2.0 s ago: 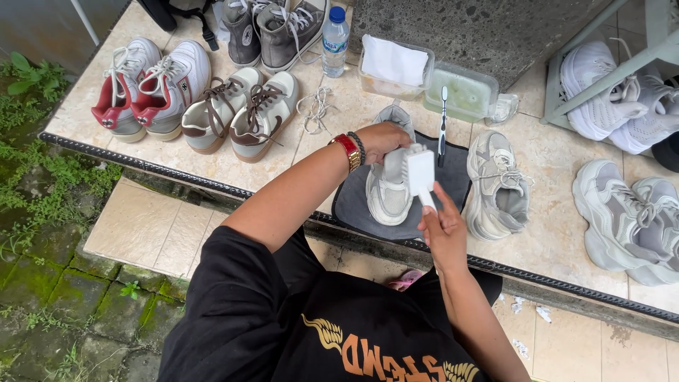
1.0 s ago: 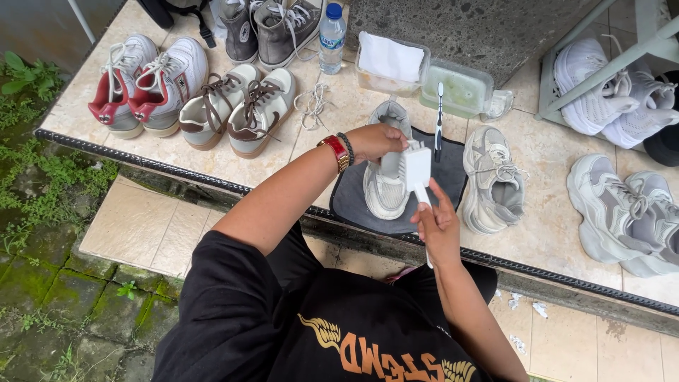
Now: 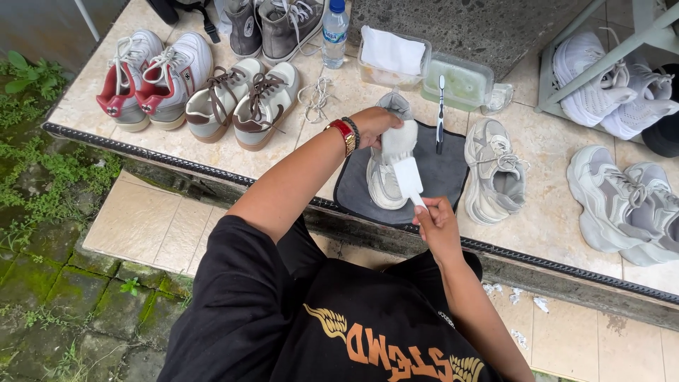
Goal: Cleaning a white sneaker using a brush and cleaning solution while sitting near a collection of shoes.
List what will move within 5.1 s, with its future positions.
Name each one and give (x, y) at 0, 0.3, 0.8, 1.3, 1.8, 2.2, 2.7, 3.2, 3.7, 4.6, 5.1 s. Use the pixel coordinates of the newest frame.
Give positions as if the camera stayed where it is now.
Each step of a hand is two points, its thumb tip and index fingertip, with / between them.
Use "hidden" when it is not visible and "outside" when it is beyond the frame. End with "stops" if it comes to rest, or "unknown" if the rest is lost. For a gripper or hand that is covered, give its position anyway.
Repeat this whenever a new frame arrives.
white long-handled scrub brush: (416, 197) (419, 177) (418, 176) (445, 192) (411, 197) (435, 199) (418, 191) (415, 198) (413, 208) (417, 204) (429, 187)
left hand: (405, 124)/(404, 127) (409, 127)/(406, 131) (408, 130)/(406, 134) (410, 139)/(410, 135) (402, 124)/(408, 129) (406, 139)/(407, 142) (400, 127)/(398, 136) (399, 122)/(398, 134) (403, 121)/(400, 135) (401, 120)/(401, 133) (391, 125)/(397, 137)
right hand: (419, 207)/(422, 202) (422, 189)/(425, 183) (425, 193)/(424, 183) (453, 206)/(451, 196) (422, 209)/(418, 196) (444, 213)/(441, 201) (422, 205)/(422, 192) (421, 211)/(419, 198) (422, 220)/(419, 206) (429, 216)/(423, 202) (437, 200)/(434, 184)

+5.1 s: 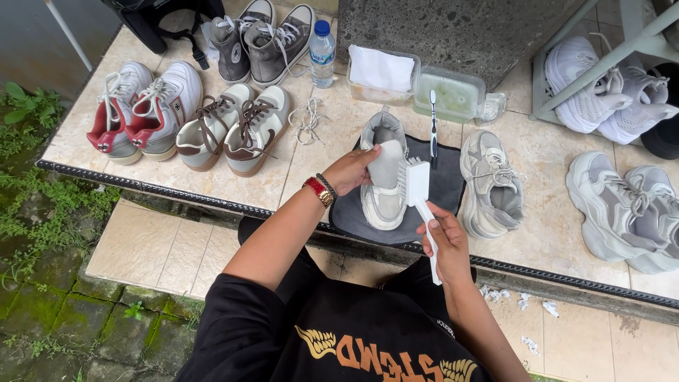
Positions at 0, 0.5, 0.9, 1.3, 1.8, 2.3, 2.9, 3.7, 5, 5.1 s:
white long-handled scrub brush: (423, 208) (426, 214) (400, 230) (402, 214) (408, 200) (424, 222) (423, 219) (431, 205) (419, 148) (423, 148)
left hand: (381, 147)/(389, 157) (385, 143)/(394, 157) (383, 145)/(391, 156) (385, 148)/(393, 160) (390, 150)/(399, 161) (389, 153)/(395, 150) (378, 140)/(389, 147) (390, 150)/(395, 154) (381, 164)/(382, 139) (383, 161)/(385, 138)
right hand: (432, 221)/(428, 204) (437, 227)/(432, 211) (415, 238)/(408, 224) (413, 226)/(407, 211) (415, 216)/(412, 199) (435, 235)/(433, 222) (434, 231)/(433, 222) (440, 219)/(438, 208) (399, 157)/(411, 164) (401, 159)/(411, 165)

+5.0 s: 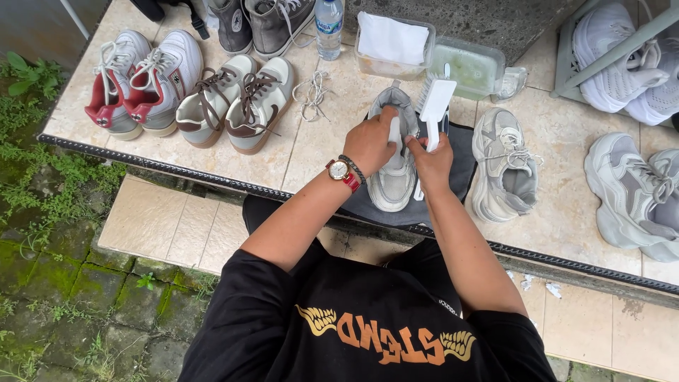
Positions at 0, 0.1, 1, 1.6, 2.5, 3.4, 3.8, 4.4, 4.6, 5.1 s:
white long-handled scrub brush: (432, 126) (435, 126) (418, 110) (418, 105) (423, 109) (452, 149) (434, 152) (438, 104) (439, 88) (462, 74)
left hand: (391, 143)/(393, 116) (393, 140)/(396, 115) (384, 150)/(394, 115) (388, 154)/(390, 134) (389, 167)/(386, 158) (383, 140)/(389, 127) (387, 149)/(385, 135) (373, 153)/(373, 143) (374, 154)/(373, 143) (390, 151)/(370, 134)
right hand: (410, 135)/(422, 143) (412, 137)/(423, 144) (390, 129)/(405, 120) (402, 129)/(413, 125) (405, 128)/(414, 125) (434, 160)/(441, 163) (442, 155)/(428, 162) (433, 107)/(438, 103) (439, 93)/(442, 91) (463, 81)/(459, 87)

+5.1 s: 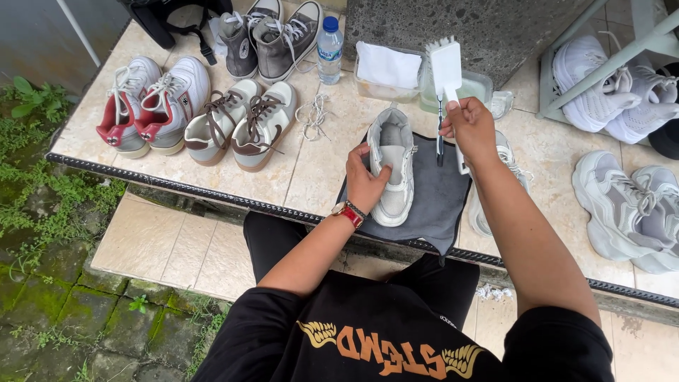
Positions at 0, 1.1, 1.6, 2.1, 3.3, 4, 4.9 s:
unlaced white and grey sneaker: (392, 166) (390, 165) (390, 167) (389, 167) (382, 165) (381, 174) (390, 180)
white long-handled scrub brush: (452, 97) (440, 167) (445, 177) (451, 183) (445, 151) (431, 160) (454, 155)
left hand: (387, 167)/(368, 151) (398, 152)/(390, 156) (363, 130)/(378, 113) (367, 128)/(373, 126) (376, 126)/(383, 139) (370, 127)/(377, 146) (372, 180)/(369, 179)
right hand: (453, 103)/(450, 109) (445, 170)/(437, 172) (448, 180)/(439, 179) (454, 186)/(445, 186) (430, 147)/(439, 143) (420, 163)/(430, 155) (439, 155)/(449, 152)

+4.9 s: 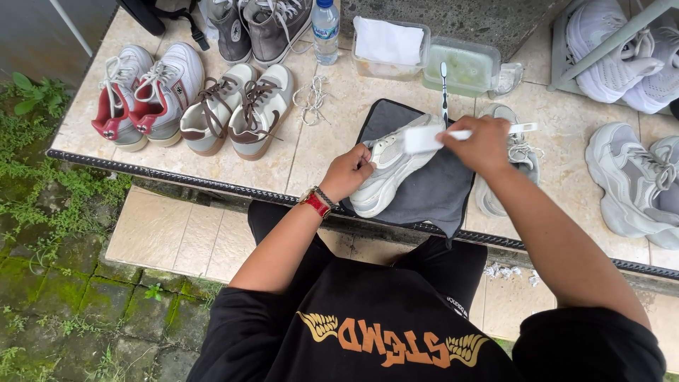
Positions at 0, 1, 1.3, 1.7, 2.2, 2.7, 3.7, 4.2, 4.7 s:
unlaced white and grey sneaker: (390, 163) (398, 157) (394, 144) stops
white long-handled scrub brush: (456, 135) (517, 81) (479, 92) (473, 94) (471, 85) (470, 80) (467, 75) (479, 85) (479, 85)
black and white toothbrush: (445, 100) (445, 100) (445, 100) (445, 100) (445, 100) (445, 100) (454, 72) (461, 67) (450, 88)
left hand: (371, 164)/(369, 163) (378, 160)/(371, 166) (401, 168)/(391, 175) (413, 178)/(401, 181) stops
right hand: (441, 136)/(451, 132) (514, 100)/(525, 83) (474, 106)/(485, 93) (469, 105)/(480, 94) (470, 96)/(477, 85) (477, 88)/(477, 83) (458, 94)/(463, 82) (464, 90)/(470, 78) (452, 108)/(457, 98)

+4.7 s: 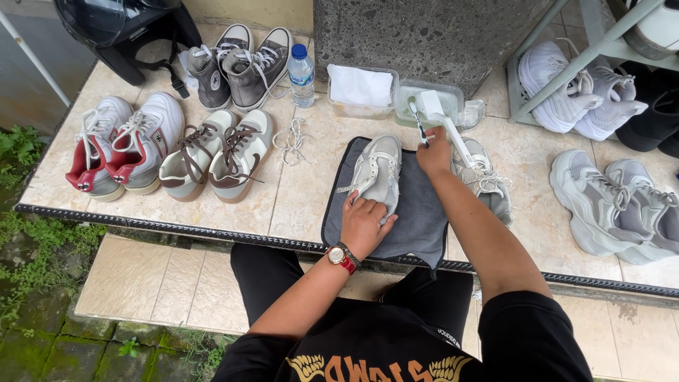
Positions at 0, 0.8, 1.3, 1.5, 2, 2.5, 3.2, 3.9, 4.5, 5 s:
unlaced white and grey sneaker: (377, 178) (376, 175) (386, 189) stops
black and white toothbrush: (421, 129) (425, 173) (419, 195) (424, 194) (416, 169) (413, 162) (416, 154) (420, 168) (435, 179) (412, 159)
left hand: (396, 216)/(382, 217) (366, 195)/(361, 202) (378, 209)/(372, 178) (388, 211)/(384, 188) (392, 222)/(381, 196) (392, 219)/(382, 196) stops
right hand: (426, 143)/(429, 134) (420, 188)/(430, 179) (416, 209)/(424, 199) (423, 211)/(428, 197) (419, 181)/(419, 167) (419, 172)/(416, 160) (421, 162)/(416, 151) (427, 181)/(422, 167) (441, 195)/(438, 178) (422, 175)/(417, 158)

